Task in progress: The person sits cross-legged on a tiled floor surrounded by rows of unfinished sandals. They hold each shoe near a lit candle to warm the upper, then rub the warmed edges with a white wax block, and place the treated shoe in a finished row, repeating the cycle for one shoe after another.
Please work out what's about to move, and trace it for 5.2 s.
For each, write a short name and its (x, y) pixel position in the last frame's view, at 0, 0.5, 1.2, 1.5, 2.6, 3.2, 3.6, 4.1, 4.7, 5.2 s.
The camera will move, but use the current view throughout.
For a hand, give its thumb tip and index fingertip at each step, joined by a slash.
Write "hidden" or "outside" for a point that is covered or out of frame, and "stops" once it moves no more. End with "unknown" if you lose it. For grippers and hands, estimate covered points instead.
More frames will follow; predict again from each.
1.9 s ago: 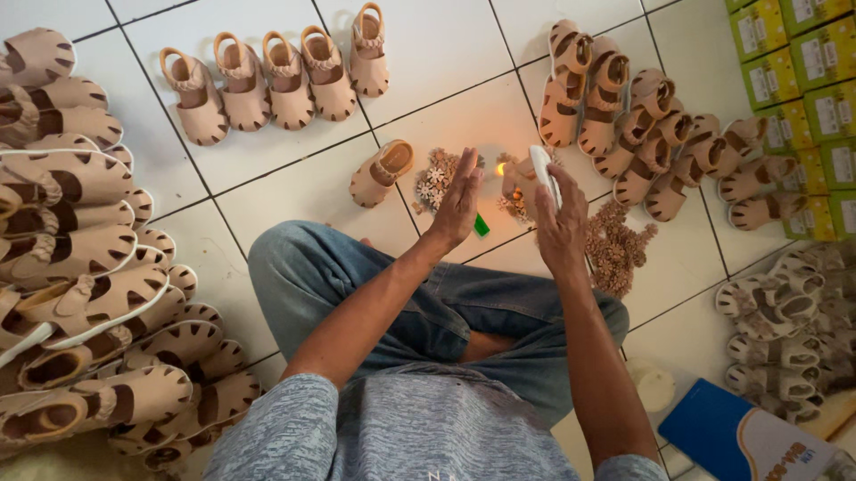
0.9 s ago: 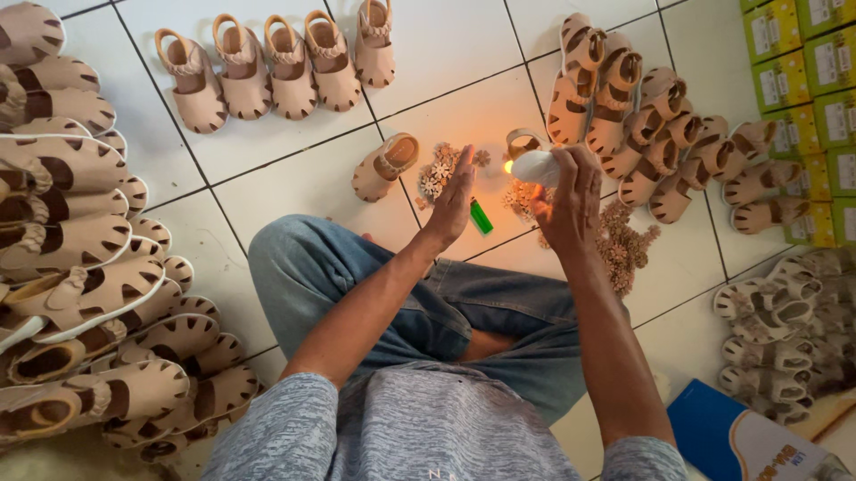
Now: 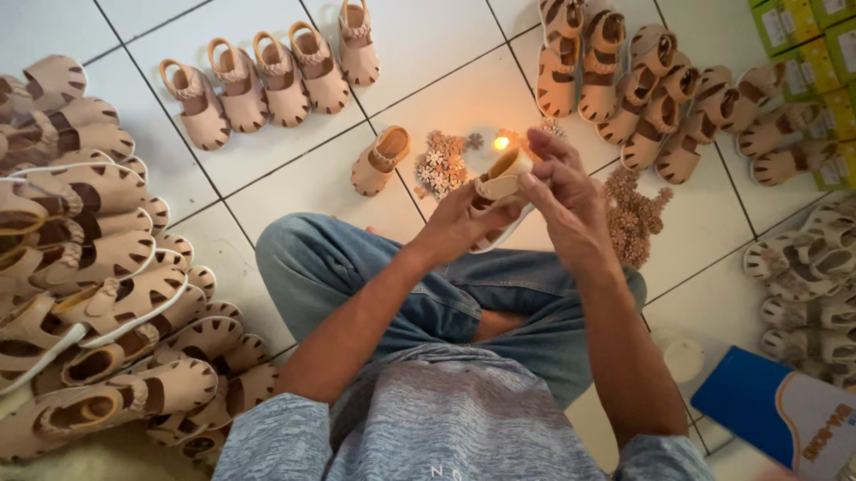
beige child's sandal: (503, 195) (508, 208) (508, 220) (524, 235) (527, 238) (471, 225) (467, 237) (493, 227) (539, 223) (536, 227)
beige child's sandal: (380, 160) (380, 160) (380, 160) (380, 160) (380, 160) (380, 160) (380, 160) (380, 160) (382, 150) (449, 200)
left hand: (515, 211)/(512, 198) (492, 218)/(507, 190) (505, 243)/(505, 192) (522, 272)/(524, 201) (527, 269)/(527, 207) (450, 196)/(501, 212) (446, 206)/(490, 210) (470, 219)/(477, 192) (380, 167)/(361, 137) (420, 232)/(438, 174)
right hand: (525, 179)/(519, 184) (546, 183)/(533, 187) (536, 228)/(536, 203) (531, 241)/(542, 219) (543, 247)/(547, 219) (555, 238)/(545, 219) (507, 261)/(511, 232) (535, 231)/(519, 217) (513, 257)/(532, 225) (531, 262)/(555, 206)

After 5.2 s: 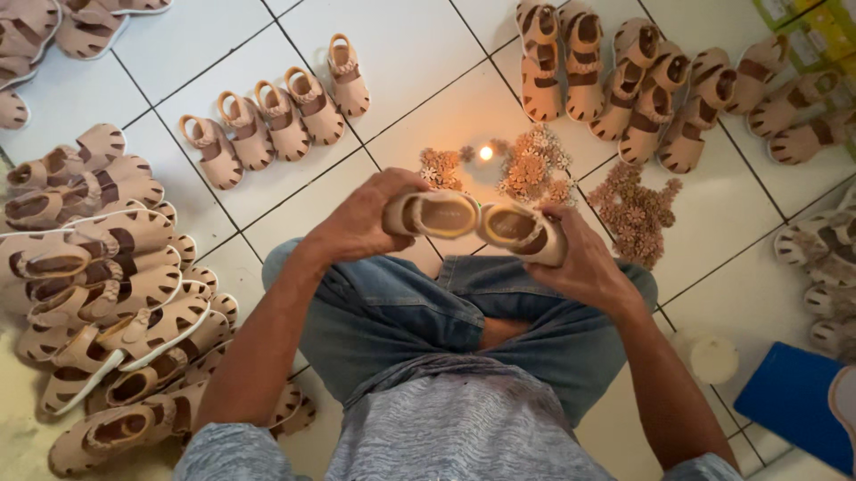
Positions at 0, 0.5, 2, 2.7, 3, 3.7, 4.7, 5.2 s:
beige child's sandal: (523, 231) (529, 234) (506, 96) (502, 91) stops
beige child's sandal: (431, 214) (459, 186) (493, 31) stops
beige child's sandal: (348, 76) (348, 76) (348, 76) (379, 123) (420, 194) (485, 230) (524, 95) (517, 103)
beige child's sandal: (314, 108) (314, 108) (314, 108) (360, 171) (394, 238) (366, 209) stops
left hand: (411, 247)/(422, 190) (417, 223)/(394, 108) (359, 135)/(335, 95) (369, 138)/(366, 128) (403, 205)/(408, 179) (436, 211)/(432, 182) (402, 190)/(413, 189) (402, 190)/(416, 191)
right hand: (526, 267)/(544, 209) (511, 281)/(522, 222) (506, 83)/(516, 55) (476, 214)/(479, 190) (414, 231)/(434, 179) (536, 237)/(501, 235) (512, 115)/(550, 87) (503, 125)/(542, 97)

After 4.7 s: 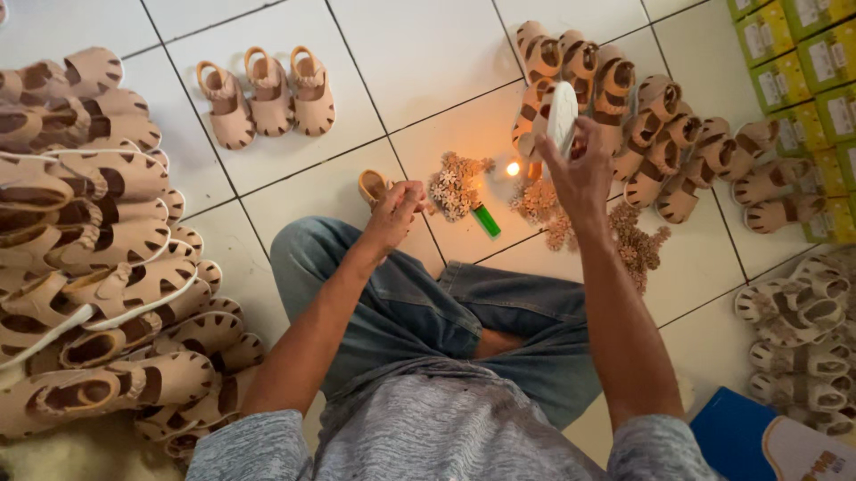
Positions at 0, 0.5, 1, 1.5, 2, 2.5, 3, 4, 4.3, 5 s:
beige child's sandal: (558, 123) (549, 129) (545, 132) (518, 232) (558, 208) (531, 153) (535, 156) (504, 254) (504, 289) (494, 336)
left hand: (418, 188)/(425, 189) (418, 189)/(428, 192) (417, 189)/(425, 193) (484, 205)/(489, 177) (531, 224)/(529, 240) (463, 179)/(466, 173) (460, 182)/(469, 179) (473, 217)/(515, 221) (464, 206)/(547, 249) (485, 251)/(539, 300)
right hand: (541, 139)/(579, 120) (531, 146)/(570, 128) (527, 151)/(565, 127) (555, 203)/(520, 214) (564, 223)/(572, 201) (541, 154)/(554, 155) (547, 160)/(557, 161) (607, 224)/(597, 211) (542, 272)/(535, 224) (524, 330)/(515, 284)

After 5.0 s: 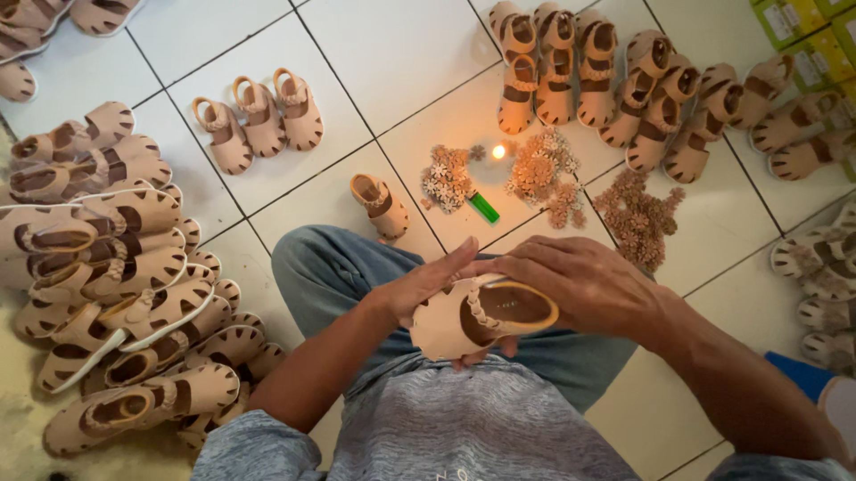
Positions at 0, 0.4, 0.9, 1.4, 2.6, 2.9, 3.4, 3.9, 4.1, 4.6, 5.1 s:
beige child's sandal: (481, 318) (480, 330) (477, 342) (479, 337) (455, 185) (380, 121) stops
beige child's sandal: (380, 206) (380, 206) (380, 206) (380, 206) (380, 205) (383, 209) (551, 189) (533, 146) (535, 137) (545, 133) (511, 133)
left hand: (464, 235)/(529, 278) (472, 247)/(533, 294) (478, 262)/(522, 334) (481, 269)/(518, 317) (389, 216)/(375, 185) (385, 213)/(381, 196) (479, 233)/(471, 196) (445, 219)/(433, 195) (444, 222)/(432, 197) stops
right hand: (512, 309)/(493, 264) (505, 318)/(492, 281) (507, 333)/(482, 293) (511, 320)/(498, 293) (441, 180)/(450, 166) (441, 155)/(451, 145) (585, 206)/(562, 194) (540, 144)/(558, 124) (543, 140)/(560, 122) (543, 167)/(576, 115) (542, 162)/(535, 116)

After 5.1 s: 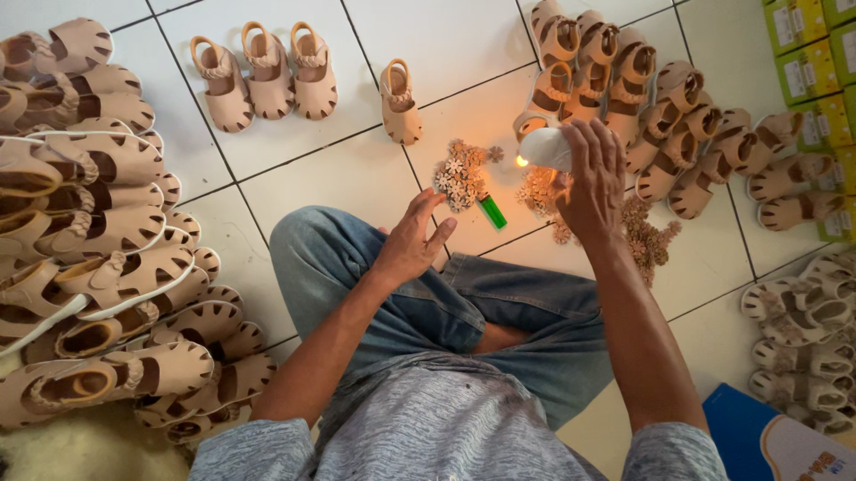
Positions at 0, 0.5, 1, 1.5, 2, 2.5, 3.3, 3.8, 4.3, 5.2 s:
beige child's sandal: (546, 143) (542, 140) (506, 196) (523, 219) (523, 250) (527, 237) (550, 262) (549, 268) (486, 257) (564, 265)
left hand: (452, 222)/(441, 196) (482, 195)/(468, 165) (498, 202)/(503, 201) (535, 244)/(519, 207) (491, 236)/(520, 226) (519, 243)/(525, 206) (544, 297)/(546, 220) (539, 295)/(543, 230) (466, 212)/(532, 243) (422, 121)/(378, 84)
right hand: (560, 175)/(568, 127) (561, 174)/(568, 126) (523, 225)/(575, 178) (558, 208)/(550, 199) (572, 237)/(562, 230) (557, 247)/(557, 229) (559, 273)/(571, 244) (559, 268)/(567, 250) (542, 267)/(554, 231) (541, 283)/(567, 258)

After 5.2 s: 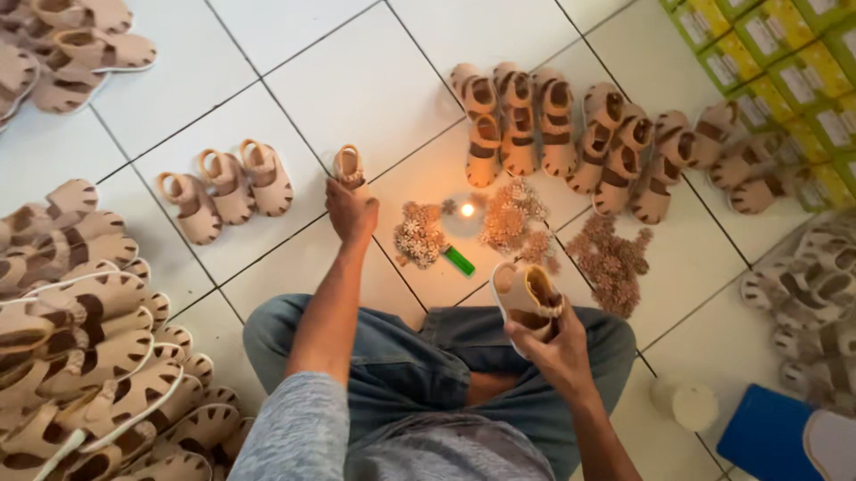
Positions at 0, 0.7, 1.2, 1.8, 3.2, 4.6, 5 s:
beige child's sandal: (352, 178) (378, 223) (395, 235) (397, 189) (433, 87) stops
beige child's sandal: (528, 302) (471, 292) (465, 282) (434, 254) (446, 144) stops
beige child's sandal: (267, 179) (267, 179) (267, 179) (267, 179) (263, 166) (497, 195) (482, 197)
left hand: (379, 191)/(332, 170) (314, 198)/(368, 189) (337, 217)/(383, 199) (403, 198)/(406, 188) (293, 172)/(267, 141) (432, 210)/(437, 189) (435, 213)/(439, 193)
right hand: (510, 324)/(533, 293) (461, 327)/(486, 290) (456, 328)/(478, 286) (456, 299)/(481, 249) (474, 294)/(478, 267) (513, 190)/(523, 172) (496, 193)/(512, 173)

